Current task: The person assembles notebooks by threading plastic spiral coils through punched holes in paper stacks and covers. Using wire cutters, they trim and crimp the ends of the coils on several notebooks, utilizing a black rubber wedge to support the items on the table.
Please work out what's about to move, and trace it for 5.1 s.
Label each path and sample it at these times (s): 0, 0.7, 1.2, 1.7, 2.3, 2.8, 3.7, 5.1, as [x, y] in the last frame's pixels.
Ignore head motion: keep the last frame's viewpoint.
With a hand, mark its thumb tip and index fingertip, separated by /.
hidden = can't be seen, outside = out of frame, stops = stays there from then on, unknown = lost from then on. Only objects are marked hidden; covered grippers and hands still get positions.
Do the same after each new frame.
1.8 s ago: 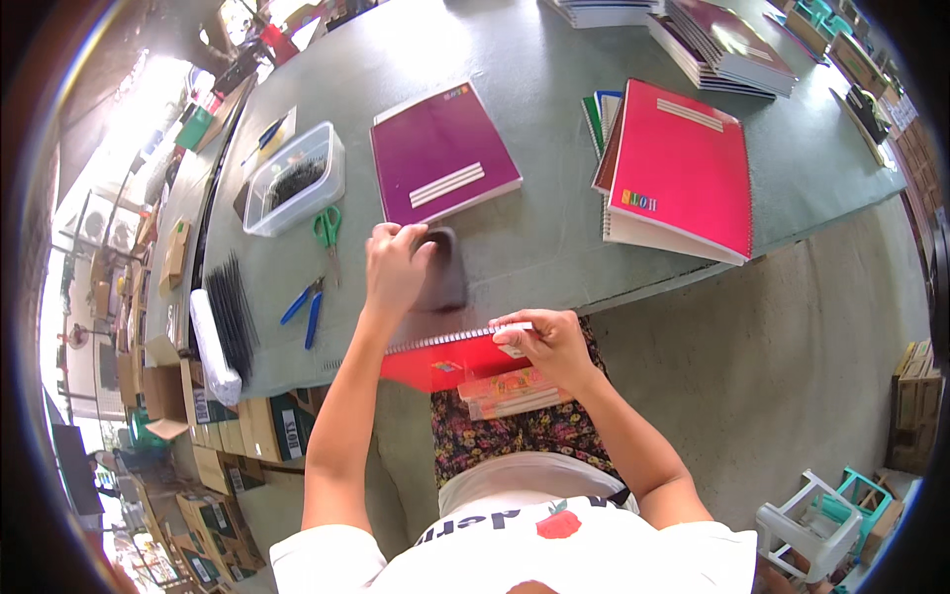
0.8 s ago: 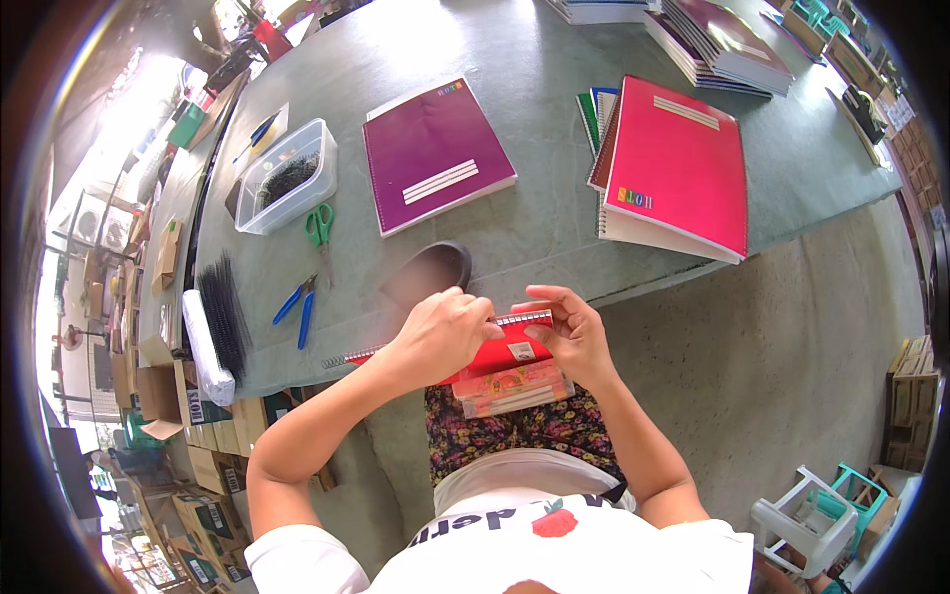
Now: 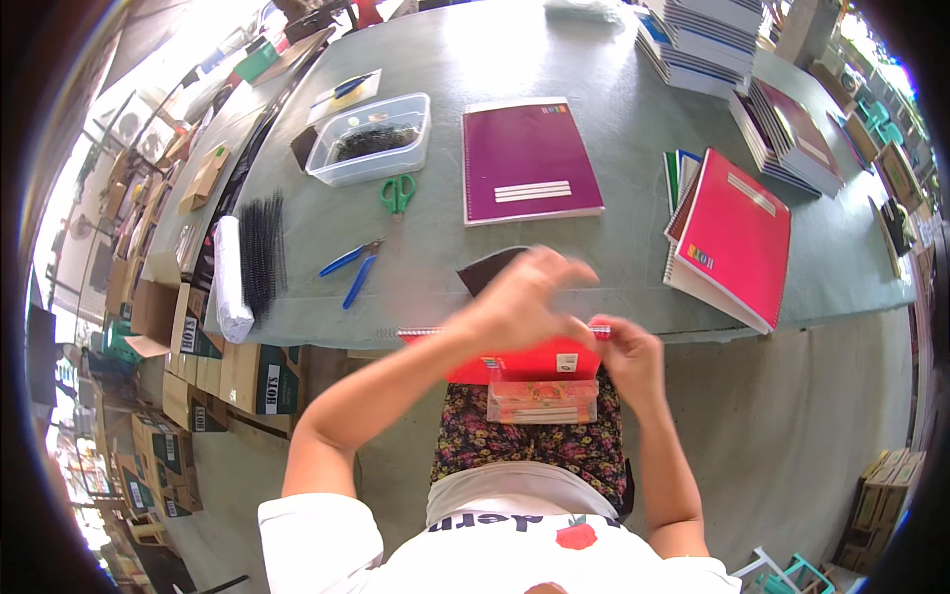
red spiral notebook: [517, 361] [508, 356] [504, 356] [501, 350] [504, 348] [786, 160] [731, 214] [731, 214]
black rubber wedge: [490, 269] [490, 269] [490, 269] [490, 269] [490, 269] [490, 269] [390, 253] [389, 258]
blue-handled wire cutters: [355, 267] [395, 363] [391, 356] [398, 384] [343, 297] stops
punched notebook stack with purple and orange covers: [528, 160] [528, 160] [528, 160] [528, 160] [528, 160] [528, 160] [524, 165] [566, 335]
left hand: [563, 323]/[562, 275] [401, 375]/[412, 369] [409, 369]/[406, 369] [411, 373]/[425, 369] [358, 308]/[346, 285] [474, 289]/[455, 250] [418, 289]/[405, 267] [475, 370]/[476, 362]
right hand: [594, 340]/[593, 325] [414, 326]/[400, 315] [420, 330]/[414, 322] [409, 302]/[414, 284] [555, 335]/[556, 319] [770, 147]/[774, 128] [501, 124]/[515, 109] [598, 418]/[583, 380]

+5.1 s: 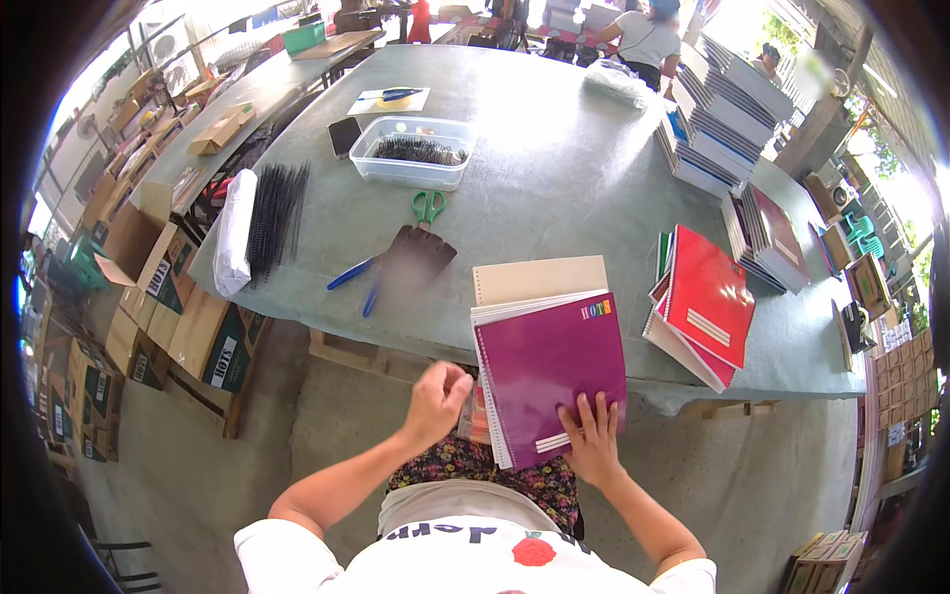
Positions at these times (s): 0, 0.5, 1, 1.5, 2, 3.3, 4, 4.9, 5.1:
punched notebook stack with purple and orange covers: [549, 371] [573, 307] [558, 347] [533, 354] [525, 377] [513, 370] [511, 364] stops
black plastic spiral coil: hidden hidden hidden hidden hidden hidden hidden [386, 388] [377, 405]
left hand: [466, 382]/[467, 376] [516, 336]/[518, 317] [467, 395]/[471, 375] [464, 396]/[444, 364] [447, 341]/[439, 318] [184, 252]/[191, 255] [425, 349]/[424, 339] [449, 354]/[444, 358] [450, 354]/[445, 357]
right hand: [560, 453]/[557, 415] [622, 389]/[636, 364] [626, 380]/[624, 361] [649, 381]/[616, 353] [598, 395]/[603, 366] [474, 366]/[460, 343] [484, 370]/[470, 339] [483, 396]/[464, 361] [483, 395]/[466, 360]

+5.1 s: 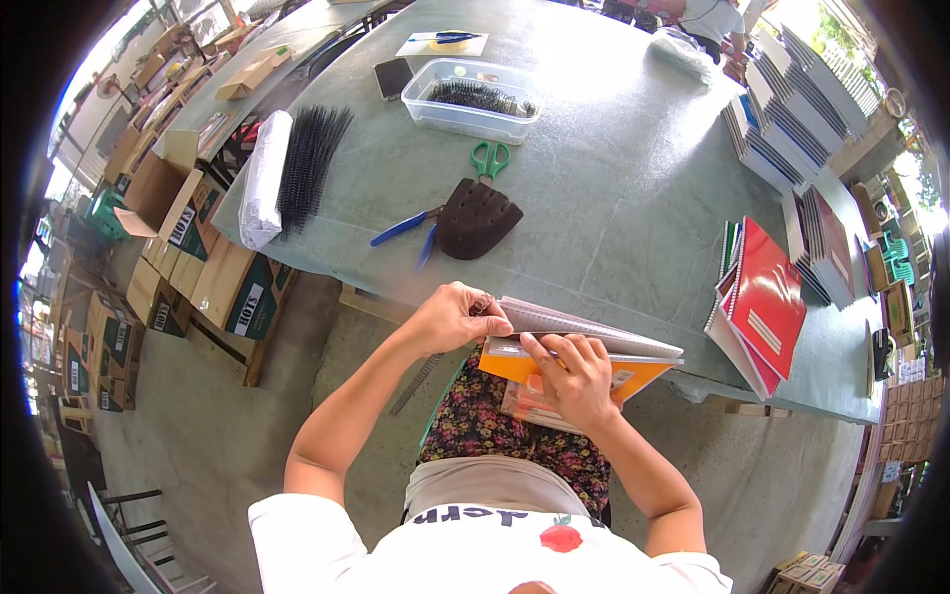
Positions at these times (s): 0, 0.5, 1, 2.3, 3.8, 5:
black rubber wedge: [477, 220] [477, 220] [477, 220] [477, 220] [478, 222] [321, 250]
black plastic spiral coil: [420, 379] [399, 392] hidden [462, 336] [447, 317] hidden
left hand: [507, 328]/[499, 330] [446, 337]/[443, 328] [511, 373]/[487, 312] [481, 334]/[474, 326] [478, 195]/[454, 172] [313, 232]/[291, 211]
right hand: [538, 376]/[525, 337] [512, 359]/[519, 339] [508, 334]/[508, 316] [505, 338]/[500, 323] [506, 318]/[508, 309] [484, 330]/[484, 312]

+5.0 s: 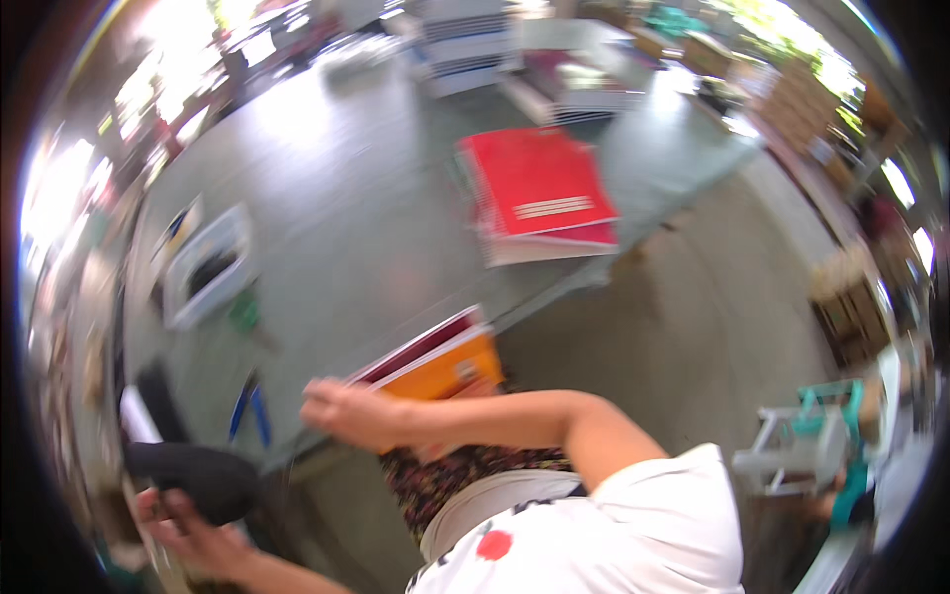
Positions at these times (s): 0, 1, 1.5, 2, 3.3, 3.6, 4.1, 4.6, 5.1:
black rubber wedge: [196, 478] [373, 450] [369, 445] [264, 381] [264, 381] [264, 381] [264, 381] [288, 370] [335, 442]
punched notebook stack with purple and orange covers: [430, 362] [406, 384] [400, 386] [434, 369] [430, 373] [412, 379] stops
black plastic spiral coil: hidden [309, 459] [306, 434] hidden hidden [339, 425] [337, 425] [325, 433] [298, 433]
left hand: [183, 472]/[167, 467] [361, 447]/[355, 426] [359, 453]/[354, 429] [359, 362]/[354, 339] [362, 445]/[348, 434] [334, 450]/[320, 440] [334, 438]/[327, 442] [288, 375]/[256, 361] [342, 445]/[333, 416]
right hand: [347, 427]/[334, 416] [415, 381]/[412, 377] [401, 392]/[399, 380] [368, 434]/[360, 420] [385, 407]/[376, 394] [373, 416]/[366, 405] [377, 413]/[364, 401] [358, 408]/[355, 403] [422, 369]/[430, 360]

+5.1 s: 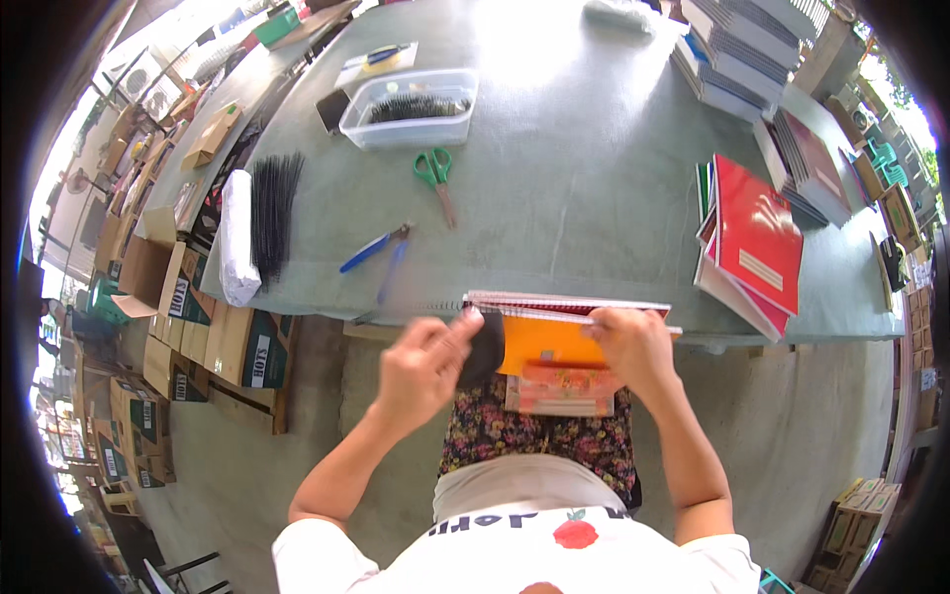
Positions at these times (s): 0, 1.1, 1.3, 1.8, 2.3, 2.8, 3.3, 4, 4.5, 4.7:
black rubber wedge: [478, 347] [514, 358] [512, 338] [539, 356] [556, 345] [543, 309] [576, 332] [601, 362] [604, 374] [585, 271]
black plastic spiral coil: [423, 312] [430, 320] [448, 308] [487, 300] [510, 301] [495, 309] [528, 312] [578, 312] [578, 319] [575, 327]
left hand: [458, 349]/[474, 318] [475, 353]/[495, 327] [470, 319]/[488, 290] [504, 341]/[539, 315] [510, 336]/[537, 311] [531, 343]/[565, 311] [554, 343]/[582, 314] [582, 343]/[611, 317] [584, 359]/[619, 340] [576, 261]/[593, 232]
right hand: [582, 327]/[591, 323] [570, 330]/[577, 323] [571, 327]/[577, 322] [571, 324]/[575, 319] [631, 337]/[628, 331] [632, 331]/[623, 328] [632, 334]/[623, 331] [657, 322]/[621, 326] [659, 325]/[613, 331] [648, 327]/[606, 332]

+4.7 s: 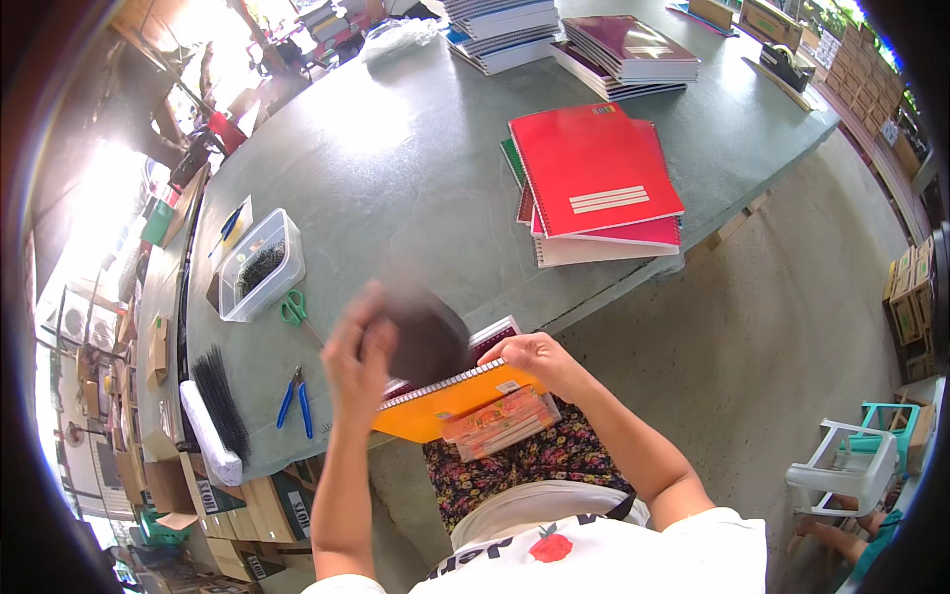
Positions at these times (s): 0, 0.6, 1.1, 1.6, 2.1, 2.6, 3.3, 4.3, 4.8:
black rubber wedge: [422, 334] [363, 333] stops
blue-handled wire cutters: [295, 399] [295, 399] [295, 399] [295, 399] [295, 399] [295, 399] [295, 399] [307, 409] [370, 455]
punched notebook stack with purple and orange covers: [450, 389] [444, 384] [435, 387] [431, 389] [432, 392] [440, 396] [434, 395] [431, 399] [431, 403]
black plastic spiral coil: [438, 386] [432, 401] [423, 395] [416, 401] [422, 394] [428, 390] [421, 390] stops
left hand: [397, 338]/[396, 305] [467, 388]/[461, 377] [507, 375]/[497, 354] [498, 379]/[487, 364] [525, 371]/[524, 358] [533, 366]/[527, 358] [521, 370]/[514, 364] [318, 424]/[296, 408] [383, 463]/[390, 445]
right hand: [503, 346]/[480, 367] [496, 380]/[483, 365] [507, 378]/[500, 370] [511, 378]/[503, 370] [523, 375]/[514, 372] [527, 372]/[526, 371] [523, 371]/[515, 367] [370, 412]/[364, 402] [371, 414]/[349, 409]

